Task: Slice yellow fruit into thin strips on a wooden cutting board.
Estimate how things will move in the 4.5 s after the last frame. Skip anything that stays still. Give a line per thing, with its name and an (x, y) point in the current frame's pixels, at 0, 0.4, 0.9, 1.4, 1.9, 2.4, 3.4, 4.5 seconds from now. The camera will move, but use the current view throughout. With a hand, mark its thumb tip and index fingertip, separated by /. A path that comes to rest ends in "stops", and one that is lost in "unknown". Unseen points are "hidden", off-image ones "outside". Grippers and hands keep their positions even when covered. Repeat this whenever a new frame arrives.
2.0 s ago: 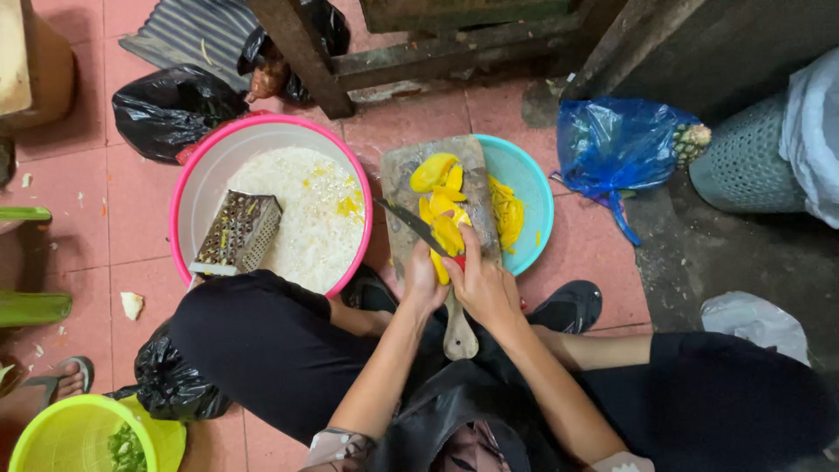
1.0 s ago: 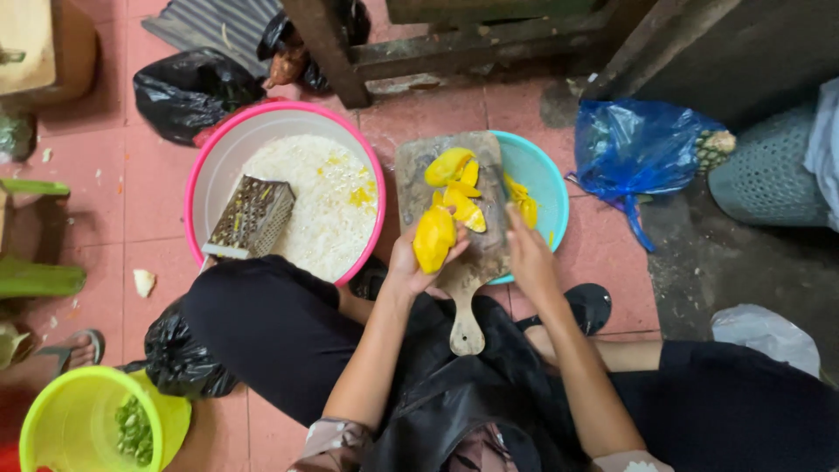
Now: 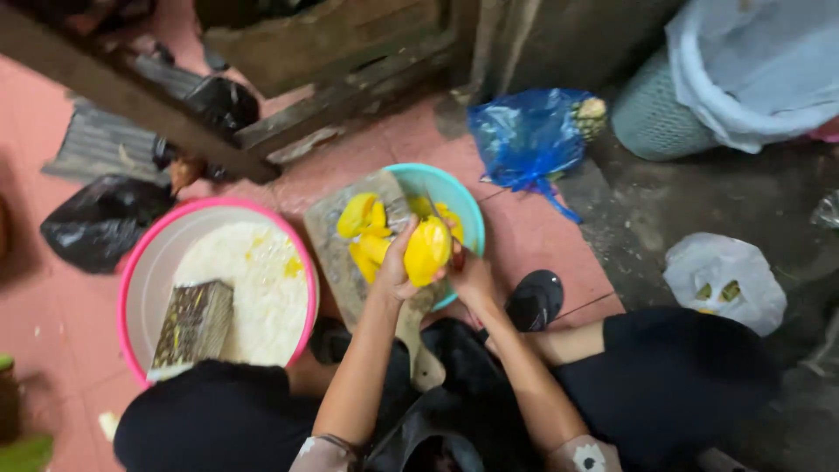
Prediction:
red-handled knife: (443, 229) (516, 206) (562, 202) (679, 369) (721, 327) (647, 277) (400, 207) (436, 262)
peeled mango core: (427, 250) (446, 217) (522, 200) (724, 330) hidden hidden hidden hidden
narrow mango slice: (363, 264) (363, 264) (363, 264) (363, 264) (363, 264) (363, 264) (356, 245) (338, 245)
wide mango slice: (376, 248) (376, 248) (376, 248) (376, 248) (376, 248) (376, 248) (347, 229) (336, 225)
left hand: (412, 216)/(447, 223) (421, 185)/(458, 190) (481, 179)/(517, 152) (290, 226)/(331, 195) (292, 256)/(290, 242) (389, 252)/(348, 234) (360, 247)/(334, 229) (390, 252)/(387, 246)
right hand: (444, 267)/(452, 257) (495, 224)/(511, 214) (523, 220)/(521, 240) (723, 336)/(719, 342) (755, 297)/(752, 288) (608, 205)/(591, 234) (388, 231)/(397, 223) (442, 282)/(451, 266)

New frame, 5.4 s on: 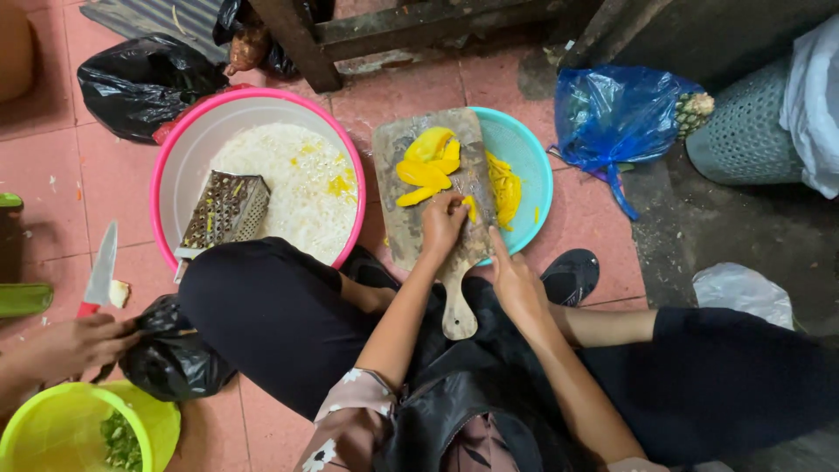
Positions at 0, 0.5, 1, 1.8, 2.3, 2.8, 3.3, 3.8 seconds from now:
right hand: (495, 262)/(492, 230) (503, 280)/(497, 251) (488, 258)/(481, 227) (488, 265)/(481, 235) (499, 282)/(492, 253) (488, 267)/(482, 238) (493, 271)/(485, 241) (486, 271)/(480, 240)

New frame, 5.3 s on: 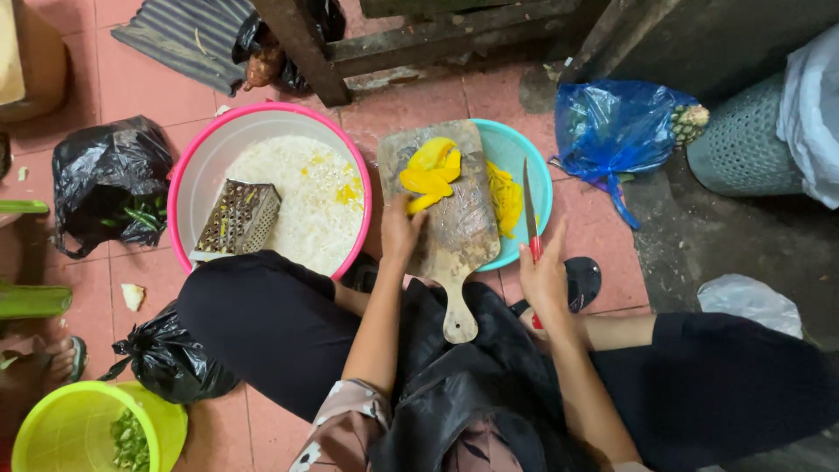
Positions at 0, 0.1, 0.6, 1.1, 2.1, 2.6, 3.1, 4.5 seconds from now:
red-handled knife: (531, 226) (538, 225) (494, 243) (475, 249) (476, 252) (508, 247) (467, 250) (466, 255)
narrow mango slice: (423, 202) (433, 217) (459, 218) (460, 229) (456, 225) (444, 218) stops
left hand: (427, 217)/(413, 201) (431, 213)/(423, 213) (465, 242)/(455, 220) (469, 252)/(457, 220) (466, 236)/(455, 228) (443, 225)/(432, 203) (442, 224)/(431, 212) (440, 224)/(431, 214)
right hand: (526, 248)/(564, 217) (525, 250)/(569, 220) (496, 277)/(509, 264) (483, 279)/(493, 273) (487, 283)/(498, 277) (506, 274)/(520, 279) (478, 277)/(493, 265) (480, 283)/(489, 279)

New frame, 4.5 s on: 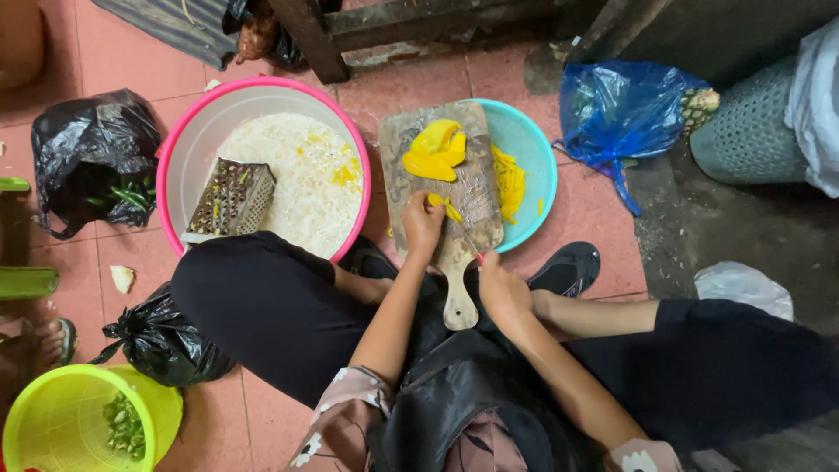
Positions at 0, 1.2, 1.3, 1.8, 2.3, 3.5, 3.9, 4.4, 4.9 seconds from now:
red-handled knife: (469, 241) (477, 250) (486, 259) (468, 238) (494, 262) (466, 236) (473, 248) (456, 230) (461, 231)
right hand: (483, 271)/(492, 266) (491, 276)/(498, 275) (500, 288)/(509, 288) (480, 265)/(490, 262) (504, 291)/(514, 290) (479, 266)/(490, 262) (489, 275)/(496, 273) (469, 258)/(478, 253) (475, 266)/(486, 260)

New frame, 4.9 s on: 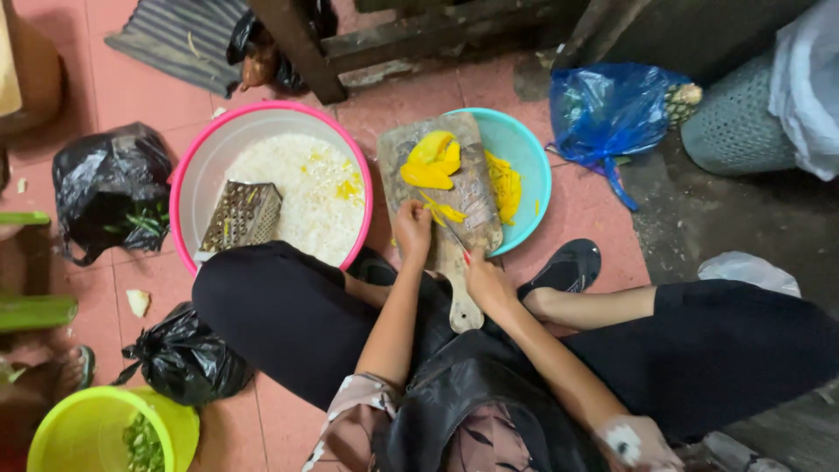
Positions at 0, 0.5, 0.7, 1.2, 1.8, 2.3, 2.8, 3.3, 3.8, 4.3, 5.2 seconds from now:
red-handled knife: (452, 233) (465, 232) (460, 225) (497, 222) (465, 239) (477, 252) (465, 240) (479, 253) (462, 236) (466, 243) (519, 210)
wide mango slice: (426, 177) (426, 177) (426, 177) (426, 177) (426, 177) (426, 177) (426, 177) (426, 177) (426, 177) (426, 177) (446, 185)
left hand: (425, 211)/(422, 208) (427, 216)/(422, 216) (417, 217)/(413, 214) (440, 213)/(438, 204) (435, 209)/(435, 206) (432, 210)/(436, 205) (441, 216)/(439, 210) (442, 215)/(439, 211) (441, 216)/(440, 213) (429, 215)/(430, 210) (437, 190)/(424, 178)
right hand: (468, 267)/(479, 260) (475, 255)/(487, 250) (470, 247)/(482, 243) (503, 255)/(514, 258) (474, 269)/(488, 266) (490, 282)/(500, 279) (478, 267)/(488, 264) (493, 283)/(504, 278) (478, 263)/(485, 260) (479, 270)/(491, 265) (516, 244)/(528, 250)

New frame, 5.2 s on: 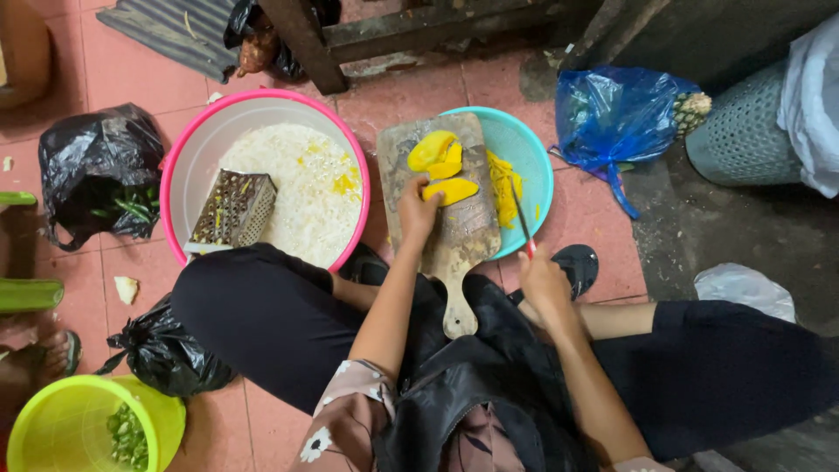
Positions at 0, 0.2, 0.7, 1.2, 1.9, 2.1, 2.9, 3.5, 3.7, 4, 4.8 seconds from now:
red-handled knife: (523, 223) (510, 226) (491, 238) (458, 223) (460, 224) (461, 227) (456, 229) (478, 255) (487, 249) (466, 246) (458, 228)
wide mango slice: (450, 191) (460, 197) (430, 202) (437, 204) (444, 214) stops
left hand: (441, 197)/(428, 184) (454, 211)/(445, 194) (425, 205)/(414, 194) (432, 199)/(422, 188) (440, 214)/(429, 203) (441, 218)/(428, 204) (438, 216)/(427, 206) stops
right hand: (518, 258)/(530, 264) (508, 257)/(522, 261) (494, 263)/(505, 253) (472, 253)/(484, 241) (468, 250)/(480, 249) (472, 257)/(484, 255) (467, 256)/(477, 254) (484, 279)/(496, 274) (485, 269)/(498, 267) (472, 269)/(484, 263) (469, 253)/(479, 250)

